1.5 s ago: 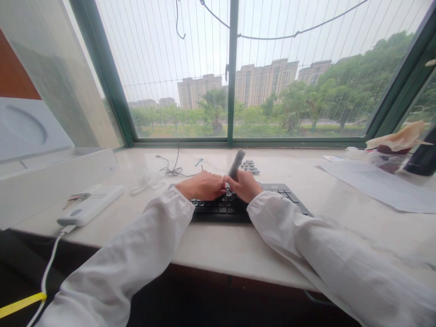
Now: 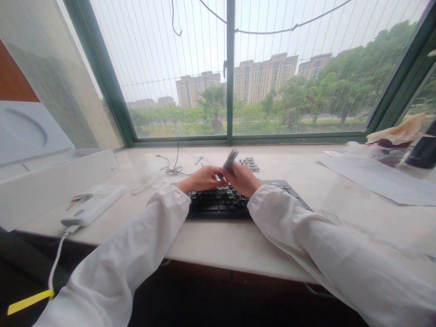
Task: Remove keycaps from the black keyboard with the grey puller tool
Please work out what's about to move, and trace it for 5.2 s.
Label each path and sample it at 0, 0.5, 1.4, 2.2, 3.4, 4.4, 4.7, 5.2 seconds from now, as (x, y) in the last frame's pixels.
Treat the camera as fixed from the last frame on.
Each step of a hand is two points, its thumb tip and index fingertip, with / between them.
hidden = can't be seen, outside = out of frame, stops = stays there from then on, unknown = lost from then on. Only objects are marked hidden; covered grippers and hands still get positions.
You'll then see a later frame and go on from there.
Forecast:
grey keycap puller tool: (228, 163) (226, 169) (224, 173) (226, 175) (223, 173) (222, 171) (215, 168) (210, 165)
left hand: (228, 184)/(227, 183) (224, 182)/(224, 182) (224, 185)/(213, 189) (223, 185)/(213, 188) (222, 184)/(212, 187) (220, 182)/(210, 184) (215, 182)/(206, 183) (208, 172)/(203, 176)
right hand: (220, 170)/(222, 173) (224, 170)/(229, 173) (221, 175)/(227, 182) (225, 189)/(224, 188) (225, 188)/(226, 188) (225, 187)/(225, 187) (225, 186)/(225, 188) (236, 176)/(234, 177)

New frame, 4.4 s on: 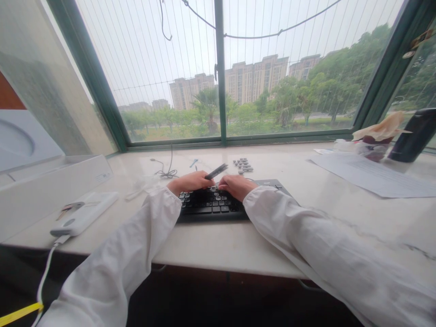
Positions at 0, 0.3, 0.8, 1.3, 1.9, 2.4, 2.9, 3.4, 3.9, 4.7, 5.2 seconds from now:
grey keycap puller tool: (215, 173) (209, 171) (204, 167) stops
left hand: (214, 184)/(205, 186) (209, 185)/(200, 186) (203, 174)/(197, 179) (200, 170)/(199, 168) stops
right hand: (220, 188)/(220, 189) (219, 188)/(219, 190) (230, 177)/(229, 179) (216, 182)/(224, 183) (217, 181)/(221, 184) (222, 179)/(227, 183) (230, 181)/(230, 180) (231, 176)/(227, 173) (222, 176)/(223, 175) (227, 182)/(226, 182) (225, 182)/(223, 182)

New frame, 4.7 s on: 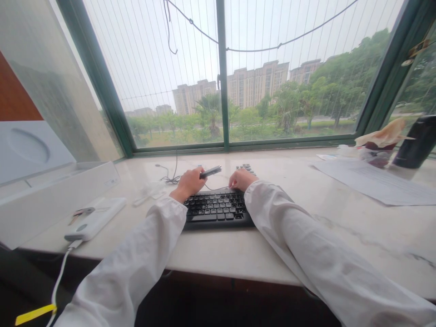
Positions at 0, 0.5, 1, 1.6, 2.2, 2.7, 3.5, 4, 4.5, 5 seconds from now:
grey keycap puller tool: (210, 173) (209, 172) (210, 169) (212, 174) (213, 171) (218, 166) (244, 162) (238, 162) (226, 169) (228, 169)
small black keycap: hidden (228, 186) (222, 176) (222, 177) (216, 178) (212, 174) (215, 172) stops
left hand: (205, 177)/(204, 175) (205, 177)/(204, 176) (212, 174)/(208, 174) (221, 181)/(217, 175) (215, 178)/(212, 173) (213, 178)/(208, 176) (214, 176)/(214, 171) stops
right hand: (231, 188)/(230, 188) (229, 188)/(226, 188) (221, 176)/(222, 179) (221, 176)/(223, 181) (216, 180)/(214, 172) (215, 170)/(212, 168) (248, 153)/(238, 161) (236, 152)/(236, 164) (216, 175)/(223, 170) (221, 170)/(225, 169)

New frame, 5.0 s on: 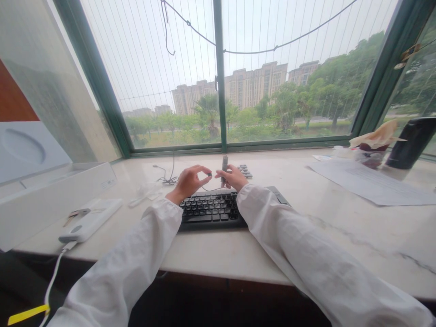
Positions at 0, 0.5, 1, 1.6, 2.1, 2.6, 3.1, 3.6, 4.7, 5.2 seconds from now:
grey keycap puller tool: (224, 170) (268, 155) (253, 161) (253, 162) (252, 163) (249, 156) (238, 158) (236, 168) (239, 158) (237, 159)
small black keycap: (210, 175) (216, 177) (230, 170) (237, 167) (237, 168) (237, 168) hidden hidden hidden hidden
left hand: (211, 177)/(211, 174) (209, 179)/(208, 177) (219, 172)/(219, 170) (229, 170)/(229, 169) (229, 171)/(229, 168) (224, 162)/(224, 158) (208, 170)/(206, 171) (218, 181)/(216, 182) (229, 179)/(226, 185) (230, 183)/(228, 189)
right hand: (217, 171)/(221, 170) (267, 151)/(260, 159) (251, 163)/(252, 171) (251, 169)/(251, 174) (250, 169)/(251, 174) (242, 163)/(250, 165) (230, 165)/(237, 164) (220, 175)/(225, 174) (234, 152)/(230, 169) (230, 156)/(231, 173)

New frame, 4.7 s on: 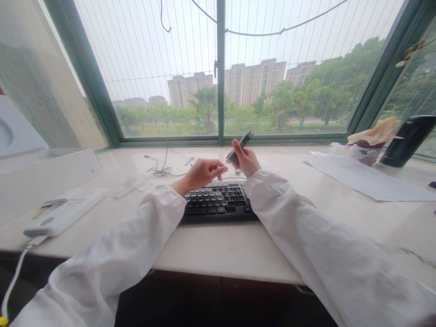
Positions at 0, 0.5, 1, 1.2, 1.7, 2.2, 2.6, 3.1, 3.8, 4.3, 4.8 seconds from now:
grey keycap puller tool: (238, 147) (237, 147) (237, 147) (235, 152) (232, 154) (228, 157) (220, 162) (215, 160) stops
left hand: (227, 169)/(224, 176) (229, 174)/(225, 181) (224, 165)/(221, 172) (221, 162)/(218, 169) (219, 166)/(217, 168) (216, 162)/(216, 164) (216, 162)/(215, 157) (213, 152)/(213, 157) (216, 155)/(214, 159) stops
right hand: (234, 140)/(228, 159) (230, 143)/(229, 163) (231, 141)/(226, 159) (220, 151)/(223, 164) (219, 156)/(219, 164) (218, 159)/(220, 165) (213, 162)/(213, 169) (217, 160)/(208, 168) (216, 157)/(210, 170) stops

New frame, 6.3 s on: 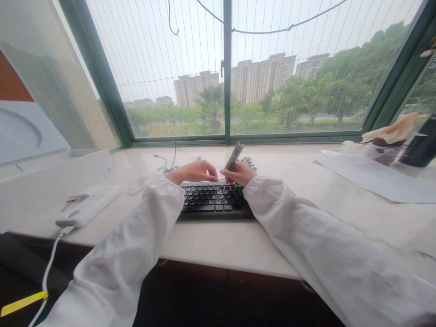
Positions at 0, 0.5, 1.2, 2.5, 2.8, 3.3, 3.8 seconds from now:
grey keycap puller tool: (232, 160) (229, 163) (225, 161) (221, 163) (225, 165) (223, 165) (228, 164)
left hand: (218, 181)/(217, 181) (215, 190)/(215, 187) (214, 190)/(215, 188) (215, 190)/(213, 187) (215, 190)/(211, 187) (215, 190)/(211, 188) (215, 190)/(215, 187)
right hand: (221, 173)/(226, 181) (218, 175)/(224, 184) (216, 175)/(224, 186) (213, 179)/(216, 179) (215, 182)/(218, 182) (217, 182)/(217, 186) (219, 182)/(224, 187)

